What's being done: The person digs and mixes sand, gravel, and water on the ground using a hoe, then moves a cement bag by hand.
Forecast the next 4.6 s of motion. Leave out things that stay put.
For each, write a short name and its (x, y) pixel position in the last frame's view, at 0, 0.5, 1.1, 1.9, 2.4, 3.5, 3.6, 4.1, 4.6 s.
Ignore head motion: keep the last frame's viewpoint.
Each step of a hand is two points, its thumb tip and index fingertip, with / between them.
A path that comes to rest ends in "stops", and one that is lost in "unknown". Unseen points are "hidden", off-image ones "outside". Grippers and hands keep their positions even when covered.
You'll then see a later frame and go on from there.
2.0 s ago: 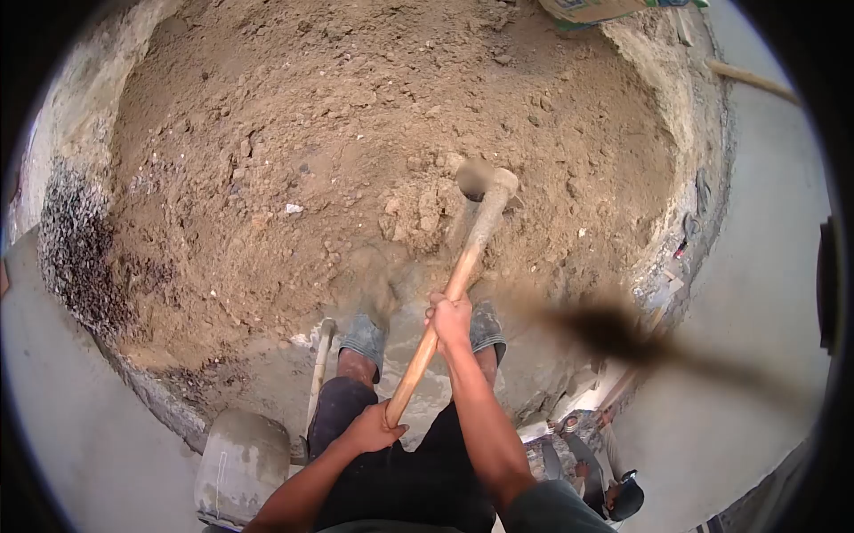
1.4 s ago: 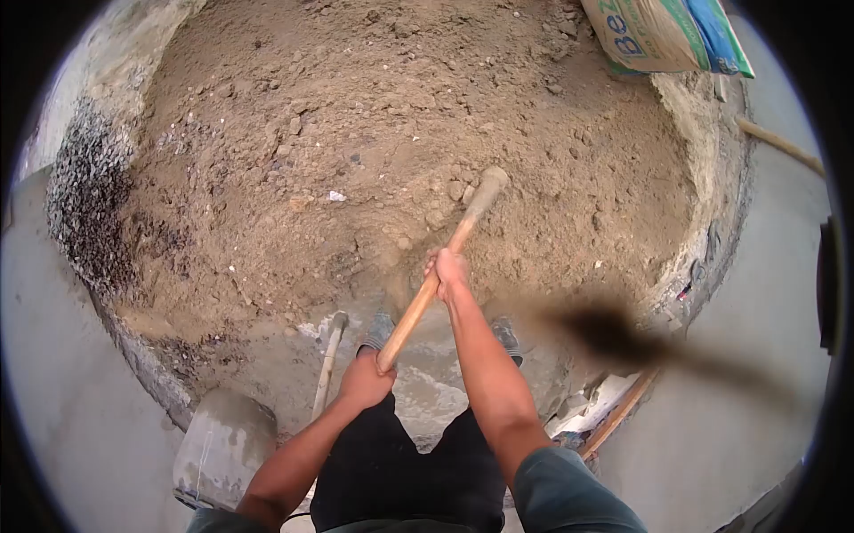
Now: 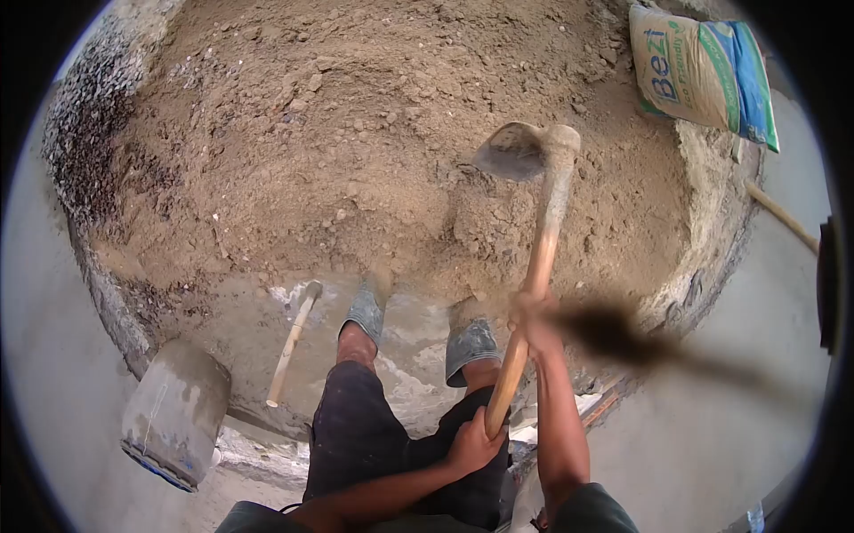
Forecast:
hoe with long wooden handle: (540, 260) (493, 296) (649, 358) (621, 379) (612, 369) hidden hidden hidden (619, 361)
left hand: (506, 421)/(489, 411) (451, 418)/(441, 408) (583, 423)/(572, 413) (411, 482)/(403, 480) (431, 471)/(424, 470) (773, 180)/(764, 175) unknown
right hand: (514, 293)/(520, 288) (473, 310)/(473, 310) (658, 363)/(656, 363) (631, 410)/(631, 404) (622, 393)/(623, 391) (731, 304)/(727, 300) (767, 278)/(764, 273) (796, 161)/(793, 154) unknown

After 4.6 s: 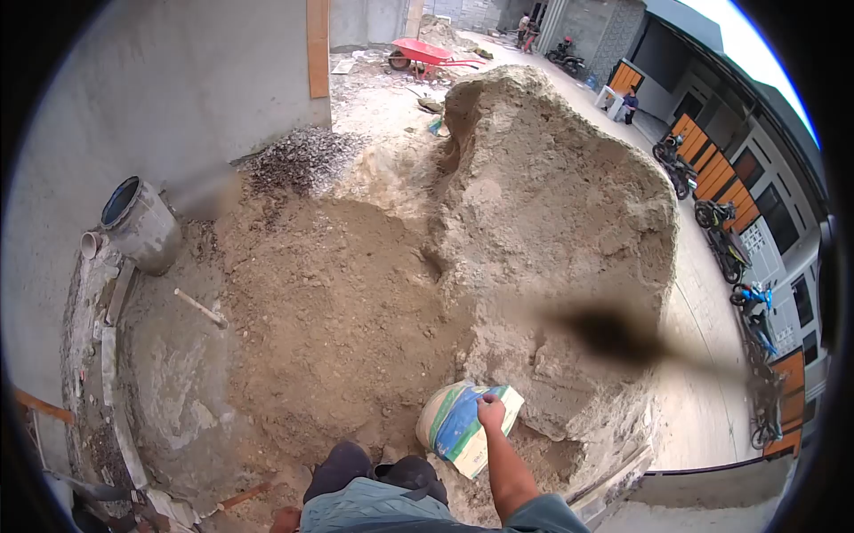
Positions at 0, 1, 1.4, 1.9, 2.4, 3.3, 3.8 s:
left hand: (300, 509)/(300, 514) (276, 518)/(277, 520) (291, 505)/(291, 506) (298, 532)/outside (298, 521)/(297, 522) (265, 512)/(263, 510) (224, 510)/(212, 502)
right hand: (478, 400)/(484, 397) (459, 459)/(462, 456) (484, 416)/(494, 407) (484, 400)/(501, 395) (478, 406)/(493, 400) (428, 445)/(437, 435) (453, 502)/(457, 498)

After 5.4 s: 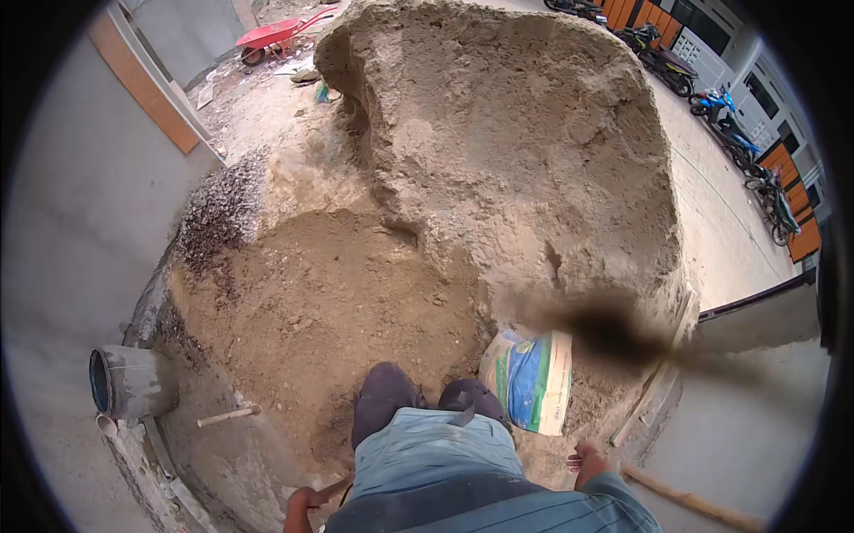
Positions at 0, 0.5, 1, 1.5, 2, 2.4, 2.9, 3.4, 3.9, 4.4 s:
hoe with long wooden handle: (334, 489) (313, 267) (352, 205) (346, 227) (340, 249) (330, 244) (328, 242) (333, 245) (396, 228) hidden
left hand: (327, 496)/(319, 502) (302, 276)/(292, 271) (337, 203)/(329, 199) (351, 216)/(346, 213) (324, 229)/(326, 227) (310, 229)/(311, 226) (301, 219)/(303, 220) (298, 229)/(300, 226) (378, 224)/(379, 225) (397, 246)/(401, 245)
right hand: (577, 448)/(574, 450) (448, 505)/(441, 503) (320, 475)/(331, 488) (293, 428)/(295, 428) (312, 408)/(309, 405) (347, 439)/(350, 443) (435, 375)/(464, 381) (339, 401)/(349, 413) (363, 391)/(375, 399) (465, 395)/(493, 400)

